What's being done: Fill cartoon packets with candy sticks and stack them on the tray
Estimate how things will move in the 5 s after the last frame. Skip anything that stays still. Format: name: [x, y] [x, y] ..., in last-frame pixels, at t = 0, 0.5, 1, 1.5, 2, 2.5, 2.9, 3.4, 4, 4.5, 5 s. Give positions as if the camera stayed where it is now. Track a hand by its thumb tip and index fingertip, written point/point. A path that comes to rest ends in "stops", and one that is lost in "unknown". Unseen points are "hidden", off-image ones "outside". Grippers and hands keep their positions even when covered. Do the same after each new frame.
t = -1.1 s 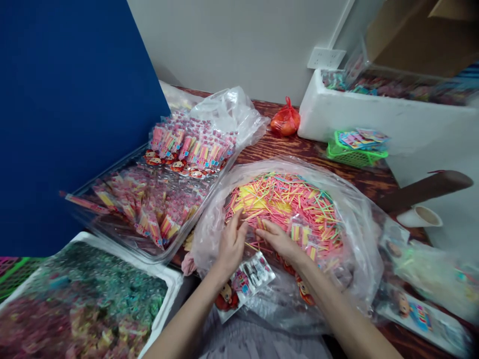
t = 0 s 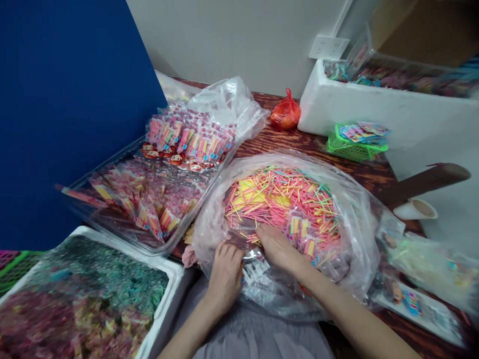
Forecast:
cartoon candy packet: [251, 269] [242, 252] [244, 252] [249, 247] [246, 250] [244, 252] stops
bunch of candy sticks: [251, 233] [263, 216] [263, 221] [261, 232] [264, 235] [264, 235] [263, 235] [264, 234] [252, 218] [269, 213] [262, 219]
left hand: [239, 261]/[247, 259] [232, 247]/[241, 232] [234, 247]/[242, 233] [256, 246]/[252, 219] [244, 245]/[242, 232] [236, 242]/[238, 244] [232, 240]/[236, 239] [229, 237]/[233, 235] [235, 245]/[240, 247] [235, 241]/[242, 243] [239, 241]/[245, 243]
right hand: [261, 238]/[257, 239] [261, 219]/[261, 222] [260, 219]/[256, 224] [261, 230]/[255, 233] [262, 234]/[256, 237] [262, 234]/[256, 237] [262, 235]/[256, 237] [265, 232]/[260, 234] [255, 221]/[251, 219] [265, 208]/[266, 206] [257, 211]/[254, 214]

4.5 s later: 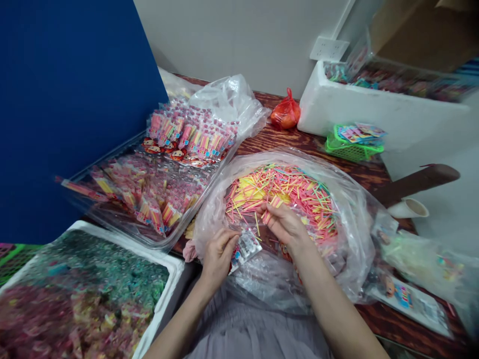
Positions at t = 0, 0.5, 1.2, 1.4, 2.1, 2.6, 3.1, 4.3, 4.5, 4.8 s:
cartoon candy packet: [242, 250] [243, 249] [243, 250] [244, 249] [259, 253] [298, 259] [303, 260] stops
bunch of candy sticks: [270, 208] [264, 213] [268, 210] [259, 218] [269, 245] hidden hidden hidden hidden hidden
left hand: [237, 236]/[243, 238] [241, 235]/[246, 238] [242, 234]/[246, 236] [242, 234]/[245, 234] [255, 238]/[257, 235] [245, 246]/[243, 228] stops
right hand: [267, 204]/[267, 202] [260, 206]/[257, 209] [266, 203]/[262, 205] [255, 215]/[249, 216] [282, 233]/[276, 227] [271, 217]/[266, 216] [233, 194]/[232, 194] [231, 194]/[228, 192] [232, 196]/[228, 194] [228, 197]/[225, 195]

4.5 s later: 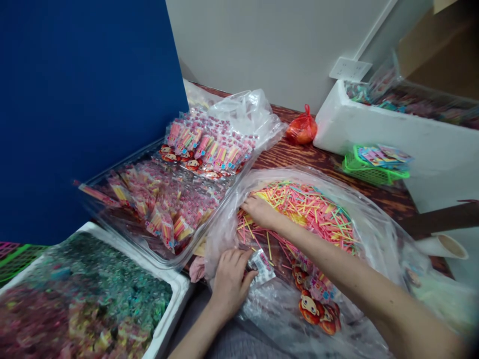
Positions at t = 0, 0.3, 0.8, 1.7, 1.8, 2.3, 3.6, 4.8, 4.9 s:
cartoon candy packet: [259, 268] [259, 268] [258, 268] [268, 271] [277, 275] [269, 276] [257, 276] stops
bunch of candy sticks: hidden [241, 208] [253, 200] [274, 245] [275, 249] [278, 258] [278, 257] [268, 236] [267, 237]
left hand: [256, 271]/[255, 252] [257, 271]/[255, 252] [257, 271]/[255, 252] [262, 259]/[262, 236] [273, 258]/[272, 231] [266, 265]/[269, 246] [246, 254]/[248, 252] [246, 258]/[250, 257] [245, 258]/[249, 258]
right hand: [244, 211]/[240, 209] [240, 212]/[237, 210] [256, 208]/[248, 209] [272, 247]/[269, 248] [270, 250]/[266, 250] [273, 255]/[267, 257] [274, 257]/[268, 259] [273, 244]/[267, 240] [273, 246]/[266, 241]

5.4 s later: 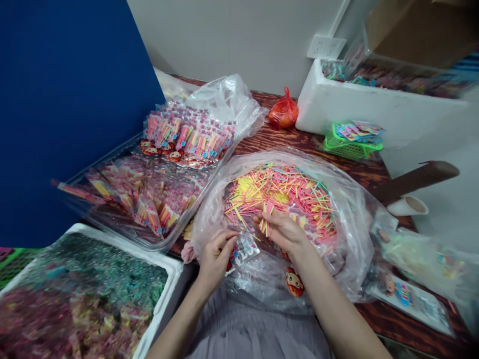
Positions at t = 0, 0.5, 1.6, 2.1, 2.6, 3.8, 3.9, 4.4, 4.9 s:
cartoon candy packet: [240, 250] [242, 250] [307, 269] [309, 269] [309, 248] hidden hidden hidden hidden
cartoon candy packet: hidden hidden [258, 254] [258, 254] [258, 254] [242, 245] [243, 245] [244, 246] [216, 264]
bunch of candy sticks: [266, 219] [265, 212] [311, 252] [312, 255] hidden hidden hidden hidden hidden
bunch of candy sticks: hidden hidden hidden hidden hidden hidden hidden [261, 201] [261, 226]
left hand: [236, 237]/[241, 238] [241, 237]/[244, 236] [242, 238]/[245, 233] [273, 265]/[276, 252] [298, 253]/[298, 245] [240, 244]/[240, 233] [240, 244]/[240, 234] [240, 244]/[241, 233] [260, 235]/[259, 211]
right hand: [264, 213]/[265, 210] [264, 208]/[259, 210] [315, 237]/[313, 239] [321, 246]/[320, 245] [316, 223]/[315, 211] [253, 206]/[252, 206] [254, 205]/[253, 205] [255, 204]/[256, 209] [255, 231]/[251, 229]

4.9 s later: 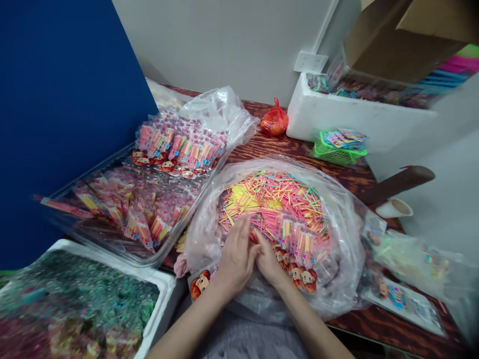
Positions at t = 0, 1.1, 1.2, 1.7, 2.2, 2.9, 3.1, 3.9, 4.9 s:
cartoon candy packet: [210, 278] [238, 267] [237, 267] [230, 268] [227, 268] [225, 270] [225, 270] [225, 269] [238, 260]
bunch of candy sticks: [254, 235] [256, 239] [256, 239] [256, 239] [255, 239] [255, 240] [259, 232] [263, 211] [243, 248]
left hand: [253, 244]/[252, 220] [229, 256]/[229, 258] [230, 253]/[230, 257] [216, 239]/[216, 239] [224, 241]/[222, 248] [225, 244]/[224, 249] [223, 244]/[224, 250] [225, 243]/[227, 251] [237, 243]/[242, 238]
right hand: [249, 240]/[245, 239] [252, 239]/[248, 240] [252, 239]/[247, 240] [252, 240]/[247, 239] [251, 240]/[247, 240] [252, 240]/[247, 239] [256, 234]/[253, 233] [257, 206]/[260, 205] [251, 241]/[250, 221]

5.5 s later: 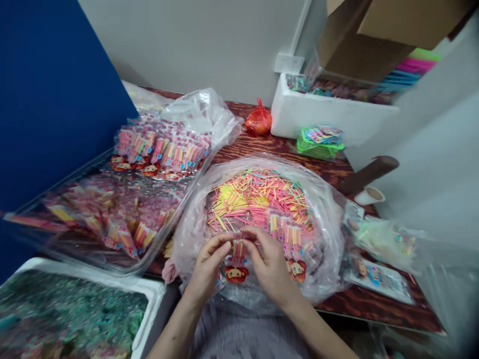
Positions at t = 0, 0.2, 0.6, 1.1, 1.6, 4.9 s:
cartoon candy packet: [237, 259] [256, 265] [292, 251] [283, 251] hidden hidden
bunch of candy sticks: [238, 250] [256, 255] hidden hidden hidden hidden
stack of filled cartoon packets: [289, 247] [289, 247] [292, 247] [285, 248] [290, 254] [167, 161]
left hand: [233, 245]/[235, 239] [260, 260]/[256, 248] [291, 239]/[289, 237] [280, 231]/[267, 215] [289, 251]/[280, 225] [194, 174]/[191, 165]
right hand: [248, 242]/[239, 233] [265, 246]/[258, 239] [302, 247]/[305, 235] [295, 244]/[294, 236] [295, 245]/[298, 230] unknown

